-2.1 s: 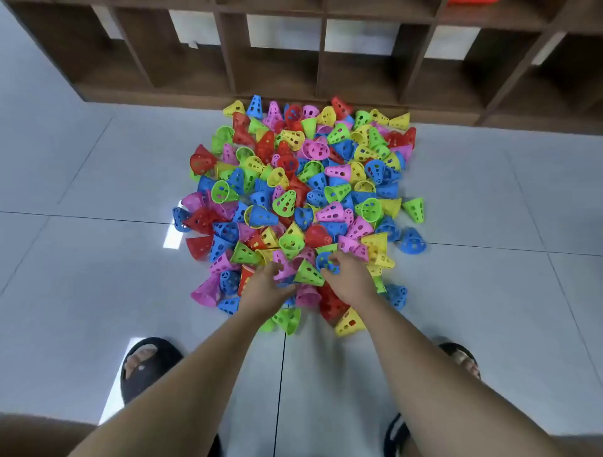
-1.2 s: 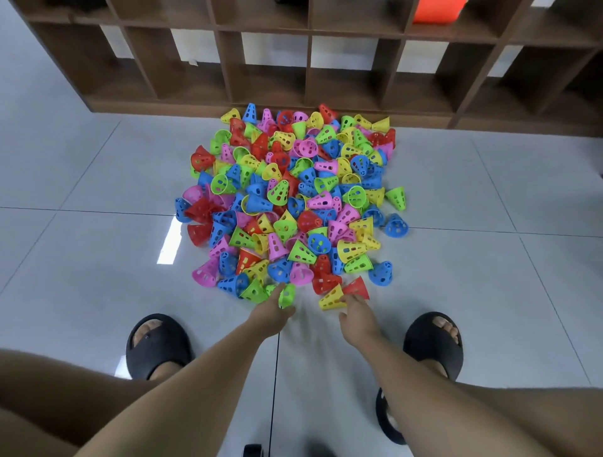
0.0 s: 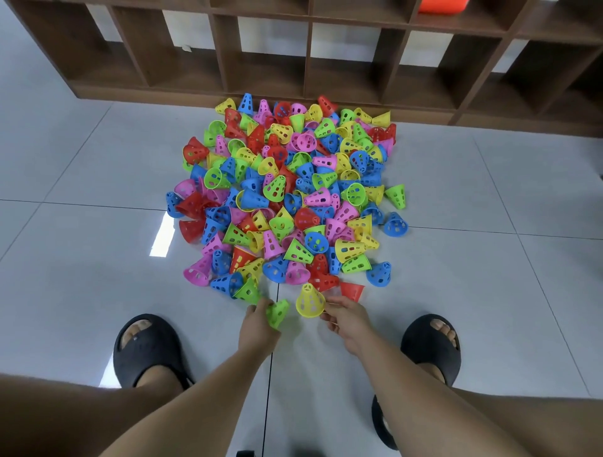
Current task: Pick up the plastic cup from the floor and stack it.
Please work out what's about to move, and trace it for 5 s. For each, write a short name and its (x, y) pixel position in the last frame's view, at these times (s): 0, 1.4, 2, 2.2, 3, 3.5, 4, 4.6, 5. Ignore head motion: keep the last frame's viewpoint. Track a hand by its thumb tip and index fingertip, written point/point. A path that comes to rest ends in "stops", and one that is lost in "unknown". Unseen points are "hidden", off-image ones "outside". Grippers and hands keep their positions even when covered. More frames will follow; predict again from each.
yellow plastic cup: (310, 302) (287, 325) (287, 325) (287, 325) hidden hidden hidden hidden hidden
green plastic cup: (277, 314) (258, 298) (284, 273) (297, 292) hidden hidden hidden hidden hidden
red plastic cup: (351, 291) (345, 295) (334, 283) (328, 273) (288, 326) (288, 326) (288, 326) (288, 326) hidden
red plastic cup: (325, 282) (325, 282) (325, 282) (325, 282) (325, 282) (321, 282) (299, 285) (287, 309) (289, 328)
blue plastic cup: (226, 285) (226, 285) (226, 285) (226, 285) (226, 285) (222, 283) (213, 288) (250, 289) (282, 306)
left hand: (275, 332)/(274, 308) (246, 308)/(251, 298) (267, 280)/(264, 272) (276, 295)/(282, 288) (251, 308)/(253, 302) (230, 298)/(226, 279) (216, 294)/(206, 285) (233, 293)/(227, 289) (268, 294)/(277, 295)
right hand: (323, 307)/(322, 300) (352, 298)/(346, 297) (349, 277)/(344, 279) (345, 278)/(340, 273) (317, 315)/(312, 308) (339, 299)/(323, 277) (305, 289)/(310, 288) (303, 301)/(305, 309) (307, 328)/(302, 330)

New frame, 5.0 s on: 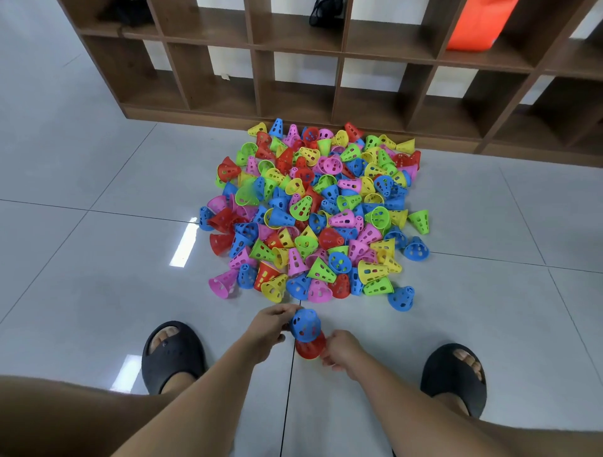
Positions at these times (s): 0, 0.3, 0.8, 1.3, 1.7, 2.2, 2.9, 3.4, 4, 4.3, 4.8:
blue plastic cup: (305, 324) (308, 339) (310, 344) (310, 344) (310, 344) (310, 344) hidden hidden hidden hidden hidden
blue plastic cup: (401, 299) (401, 299) (400, 297) (383, 308) (367, 325) (330, 313) (309, 350) hidden hidden hidden hidden
pink plastic cup: (223, 284) (223, 284) (223, 284) (223, 282) (226, 285) (264, 304) (308, 331) (309, 341) (309, 346) stops
yellow plastic cup: (274, 288) (274, 288) (274, 288) (274, 288) (274, 288) (274, 288) (274, 288) (274, 288) (281, 280) (281, 284) (302, 296)
pink plastic cup: (319, 291) (319, 291) (319, 291) (319, 291) (319, 291) (319, 291) (319, 291) (319, 291) (320, 290) (321, 294) (335, 293)
left hand: (292, 311)/(301, 312) (295, 326)/(304, 328) (273, 320)/(275, 311) (235, 294)/(229, 284) (246, 304)/(238, 290) (254, 311)/(256, 308) (295, 324)/(304, 321) (296, 334)/(299, 331) (282, 289)/(281, 282) (280, 294)/(280, 287) (286, 300)/(288, 295)
right hand: (328, 348)/(323, 350) (355, 322)/(354, 319) (409, 309)/(407, 289) (396, 321)/(393, 300) (380, 330)/(371, 315) (336, 306)/(341, 305) (321, 351)/(324, 338) (337, 318)/(332, 302) (326, 307)/(323, 283) (329, 307)/(328, 296) (351, 303)/(350, 300)

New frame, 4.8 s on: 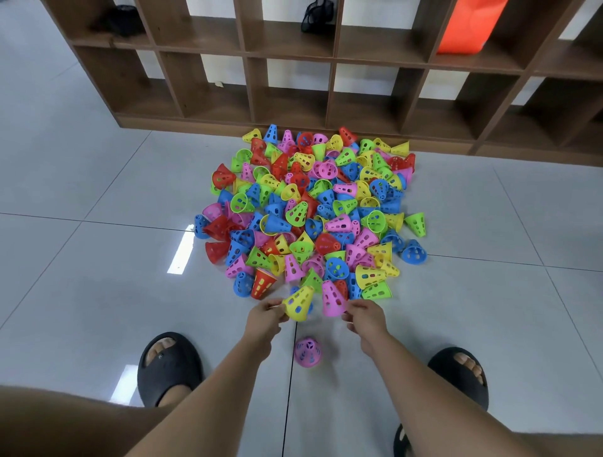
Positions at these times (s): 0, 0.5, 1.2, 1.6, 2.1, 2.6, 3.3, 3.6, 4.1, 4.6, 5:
yellow plastic cup: (299, 303) (308, 344) hidden hidden hidden hidden hidden hidden hidden hidden hidden
pink plastic cup: (333, 300) (328, 330) (309, 352) (309, 352) (309, 352) (309, 352) hidden hidden hidden hidden hidden
blue plastic cup: (295, 294) (295, 294) (293, 299) (288, 291) (292, 298) (318, 315) (302, 351) hidden hidden hidden hidden
green plastic cup: (376, 291) (376, 291) (376, 291) (373, 295) (355, 305) (348, 298) (320, 347) (308, 355) stops
green plastic cup: (313, 281) (313, 281) (313, 281) (313, 281) (313, 281) (313, 281) (313, 281) (313, 281) (313, 281) (320, 284) (319, 299)
yellow plastic cup: (369, 276) (369, 276) (369, 276) (369, 276) (369, 276) (369, 276) (369, 276) (369, 276) (374, 280) (373, 294) (349, 295)
left hand: (284, 308)/(286, 303) (300, 337)/(308, 337) (290, 314)/(289, 306) (291, 300)/(285, 287) (282, 306)/(283, 298) (299, 310)/(308, 308) (296, 337)/(301, 330) (287, 322)/(291, 314) (303, 298)/(306, 288) (308, 302)/(310, 292) (296, 295)/(298, 289)
right hand: (349, 309)/(348, 306) (346, 336)/(332, 328) (384, 304)/(378, 296) (383, 310)/(376, 296) (369, 308)/(373, 299) (359, 305)/(352, 298) (343, 342)/(334, 344) (351, 320)/(345, 317) (380, 306)/(370, 283) (385, 312)/(377, 301) (362, 292)/(363, 297)

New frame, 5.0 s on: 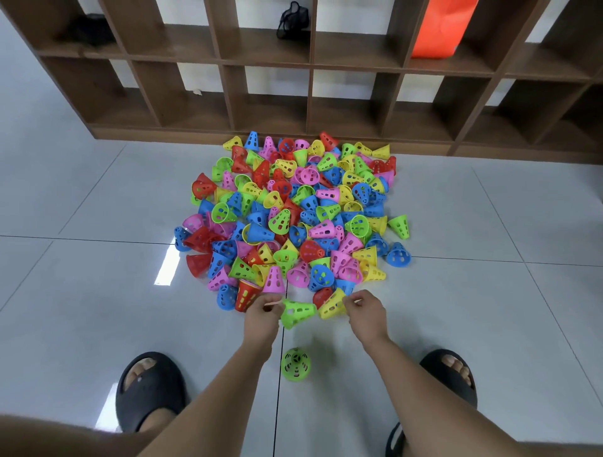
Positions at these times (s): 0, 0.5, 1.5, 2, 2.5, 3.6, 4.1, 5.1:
green plastic cup: (298, 313) (304, 356) hidden hidden hidden hidden hidden hidden
yellow plastic cup: (333, 304) (318, 318) (296, 364) (296, 364) (296, 364) hidden hidden hidden
pink plastic cup: (273, 281) (273, 281) (273, 281) (281, 286) (304, 300) (295, 377) hidden hidden
blue plastic cup: (345, 286) (345, 286) (343, 292) (336, 308) (334, 319) (293, 356) (295, 369) (295, 369)
red cup with yellow cup nested inside: (246, 296) (246, 296) (246, 296) (246, 296) (246, 296) (246, 296) (247, 294) (276, 343)
blue plastic cup: (321, 277) (321, 277) (321, 277) (321, 277) (321, 277) (321, 277) (321, 277) (318, 291)
red plastic cup: (321, 297) (321, 297) (321, 297) (321, 297) (321, 297) (321, 297) (318, 300) (314, 311)
left hand: (280, 305)/(281, 300) (295, 339)/(303, 341) (279, 301)/(277, 288) (278, 297)/(275, 286) (292, 302)/(284, 298) (281, 358)/(281, 359) (252, 308)/(251, 303) (267, 331)/(260, 323)
right hand: (346, 299)/(348, 304) (331, 321)/(334, 323) (348, 302)/(347, 294) (347, 310)/(342, 305) (346, 319)/(342, 319) (310, 352)/(301, 349) (323, 322)/(314, 317) (332, 293)/(328, 290)

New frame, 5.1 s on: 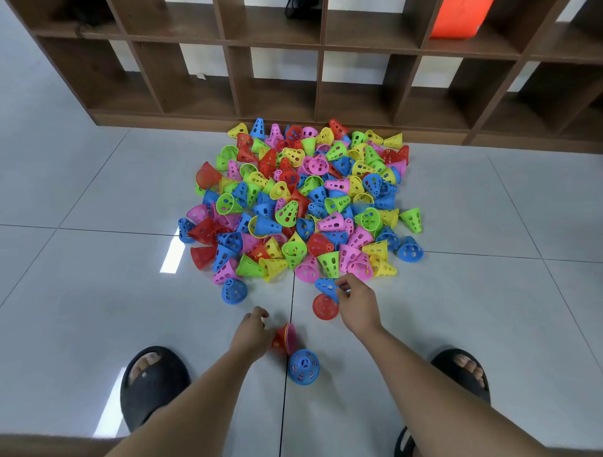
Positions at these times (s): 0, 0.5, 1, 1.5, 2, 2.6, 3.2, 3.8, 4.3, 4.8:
red cup with yellow cup nested inside: (283, 339) (284, 352) (272, 306) (292, 310) (311, 354) (304, 353) hidden hidden hidden hidden
blue plastic cup: (328, 288) (325, 305) (304, 362) (305, 371) hidden hidden hidden hidden hidden hidden
red plastic cup: (325, 306) (325, 306) (325, 306) (324, 310) (323, 312) (323, 315) (302, 340) stops
pink plastic cup: (292, 338) (293, 338) (300, 333) (308, 326) (296, 311) (296, 311) (296, 311) (295, 309) (296, 309) (310, 300)
blue plastic cup: (234, 291) (234, 291) (234, 291) (234, 291) (234, 291) (234, 291) (234, 291) (239, 291) (246, 317) (263, 306)
left hand: (274, 328)/(267, 319) (297, 327)/(274, 328) (289, 318)/(261, 297) (306, 339)/(288, 303) (314, 386)/(309, 335) (306, 369)/(302, 343) (279, 346)/(265, 316) (246, 303)/(240, 281) (242, 320)/(242, 305) (261, 303)/(254, 296)
right hand: (343, 291)/(338, 287) (345, 310)/(344, 300) (324, 358)/(318, 353) (336, 323)/(330, 321) (335, 320)/(323, 302) (334, 306)/(335, 298) (303, 334)/(300, 327) (309, 311)/(304, 310) (311, 312)/(303, 307) (326, 302)/(327, 300)

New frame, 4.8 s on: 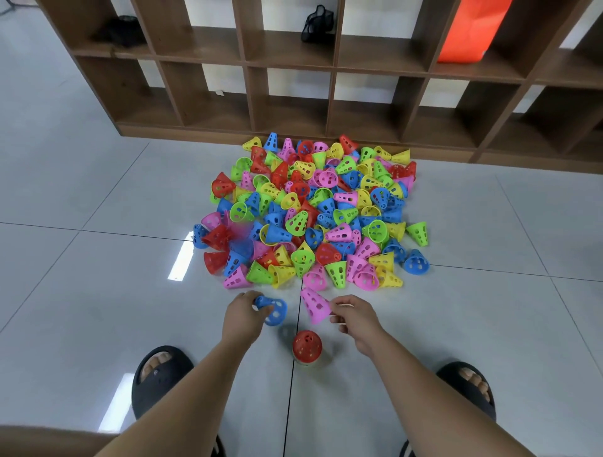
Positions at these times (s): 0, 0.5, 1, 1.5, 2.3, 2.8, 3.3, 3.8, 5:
pink plastic cup: (317, 305) (310, 345) hidden hidden hidden hidden hidden hidden hidden
blue plastic cup: (271, 310) (308, 321) (306, 348) (307, 354) (307, 354) (307, 354) (307, 354) hidden hidden
pink plastic cup: (367, 278) (367, 278) (367, 278) (365, 275) (363, 292) (329, 305) (311, 342) (308, 350) hidden
yellow plastic cup: (282, 275) (282, 275) (282, 275) (282, 275) (285, 280) (289, 314) (296, 324) (296, 314) (307, 350)
yellow plastic cup: (390, 280) (390, 280) (390, 280) (390, 280) (390, 280) (390, 280) (390, 280) (390, 280) (327, 306)
left hand: (270, 307)/(263, 299) (306, 315)/(306, 308) (310, 359)/(312, 339) (311, 300)/(305, 299) (295, 297)/(289, 286) (277, 305)/(274, 304) (291, 331)/(286, 330) (281, 313)/(278, 307) (296, 336)/(297, 340)
right hand: (332, 308)/(334, 306) (331, 342)/(326, 338) (337, 335)/(334, 329) (367, 288)/(366, 275) (372, 293)/(367, 288) (344, 309)/(341, 308) (325, 336)/(323, 334) (353, 325)/(352, 317) (339, 306)/(339, 304)

